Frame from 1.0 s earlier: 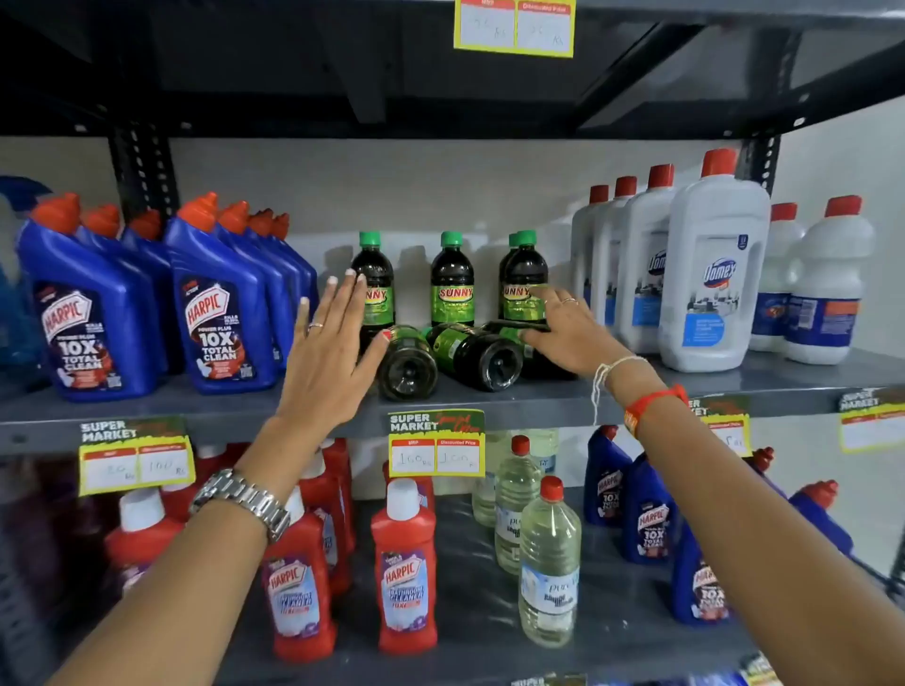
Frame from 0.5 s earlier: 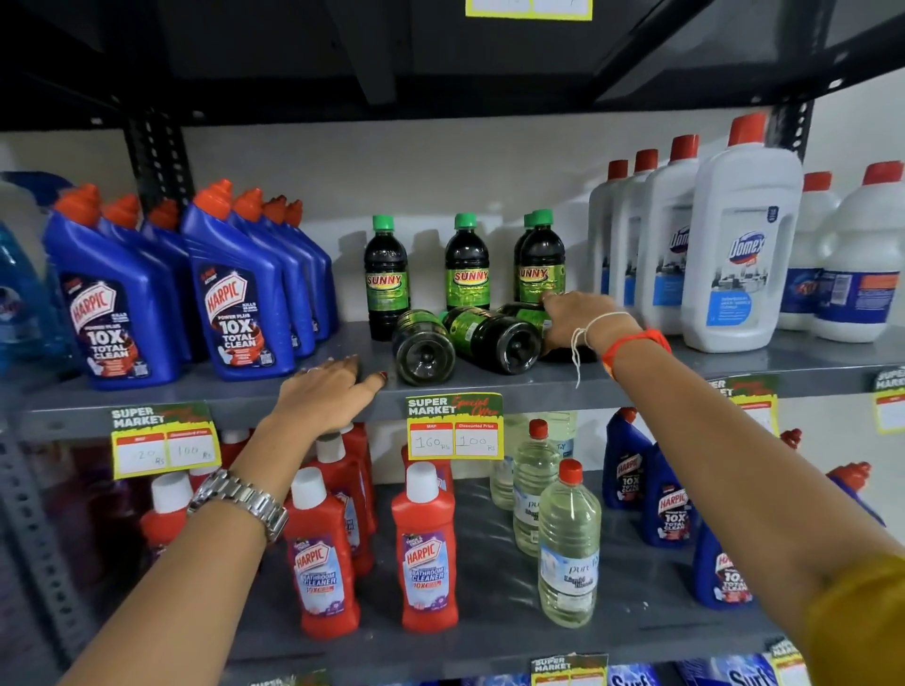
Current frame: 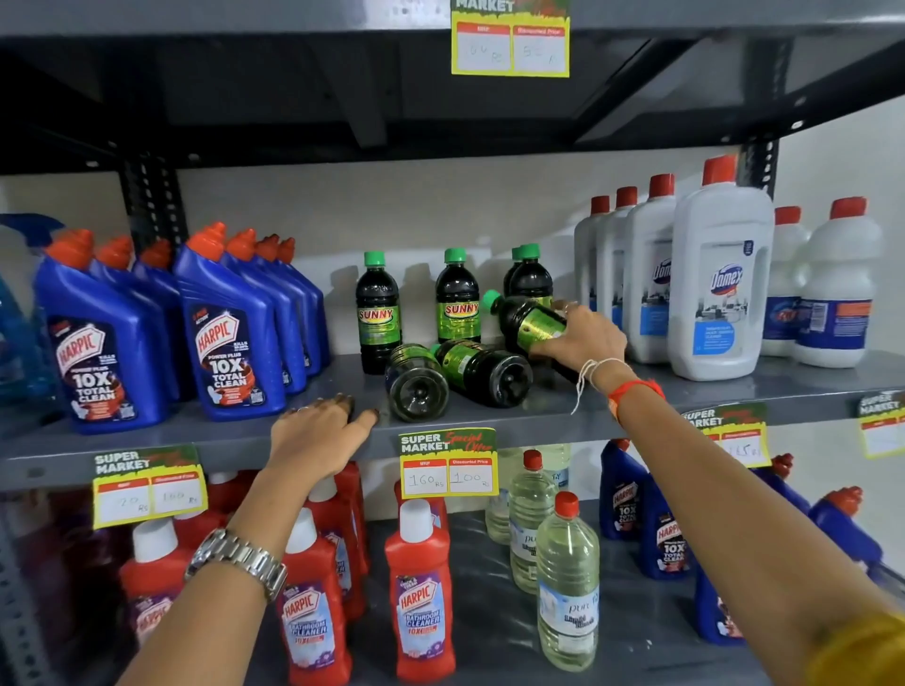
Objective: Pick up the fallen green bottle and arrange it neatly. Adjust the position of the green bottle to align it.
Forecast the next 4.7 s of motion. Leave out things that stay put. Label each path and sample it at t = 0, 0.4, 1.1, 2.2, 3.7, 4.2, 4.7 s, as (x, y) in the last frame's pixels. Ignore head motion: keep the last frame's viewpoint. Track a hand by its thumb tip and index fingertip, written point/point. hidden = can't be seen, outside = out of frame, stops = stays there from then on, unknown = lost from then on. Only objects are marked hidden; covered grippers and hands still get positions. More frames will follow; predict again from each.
dark Sunny bottle with green cap: (536, 328) (570, 313) (561, 320) (559, 312) (568, 316) stops
dark Sunny bottle with green cap: (479, 371) (479, 371) (479, 371) (479, 371) (481, 324) stops
left hand: (364, 409)/(351, 413) (368, 406)/(353, 408) (370, 406)/(353, 401) (370, 406)/(354, 395) (372, 407)/(351, 413) stops
right hand: (531, 348)/(555, 311) (541, 322)/(570, 297) (548, 340)/(589, 303) (522, 296)/(555, 256) (447, 349)/(512, 294) (470, 353)/(498, 320) (479, 365)/(485, 342)

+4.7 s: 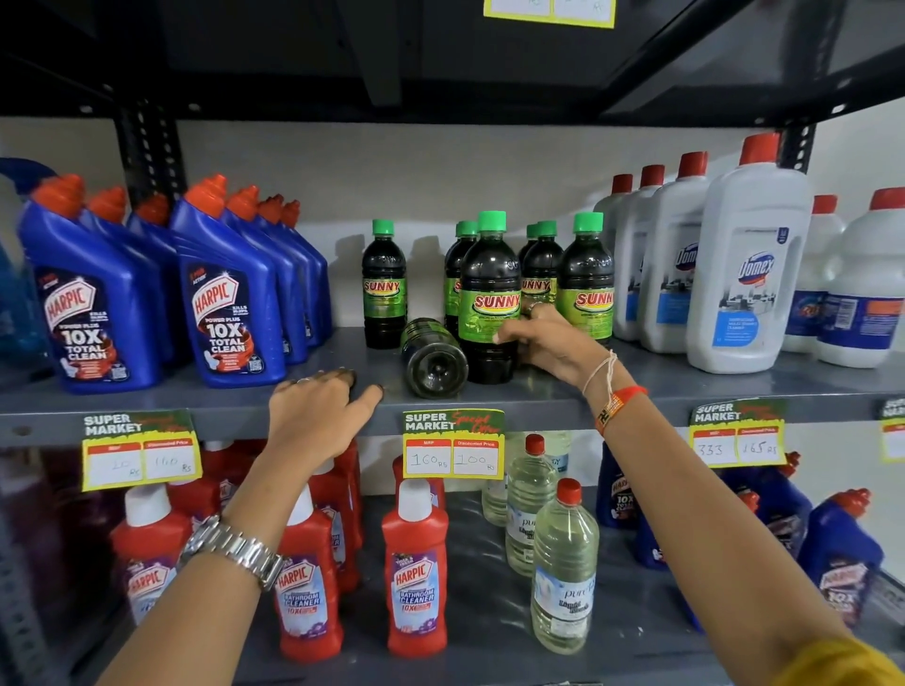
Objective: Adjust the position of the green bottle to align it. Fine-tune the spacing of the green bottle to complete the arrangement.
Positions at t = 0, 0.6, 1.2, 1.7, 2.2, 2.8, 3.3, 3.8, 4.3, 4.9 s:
dark Sunny bottle with green cap: (431, 356) (427, 363) (417, 343) (366, 303) (372, 303) (371, 300) (366, 302) (376, 301) stops
left hand: (375, 382)/(349, 388) (371, 393)/(336, 404) (370, 392)/(339, 396) (368, 391)/(338, 395) (368, 393)/(336, 398) (368, 390)/(338, 397) (368, 389)/(338, 343) (395, 363)/(350, 333) (384, 368)/(367, 338) (386, 382)/(331, 340)
right hand: (489, 344)/(496, 320) (385, 356)/(410, 331) (375, 319)/(408, 296) (348, 305)/(393, 253) (348, 327)/(421, 284) (345, 335)/(405, 294) (430, 321)/(455, 286) (463, 356)/(494, 326) (449, 347)/(487, 323) (526, 328)/(569, 303)

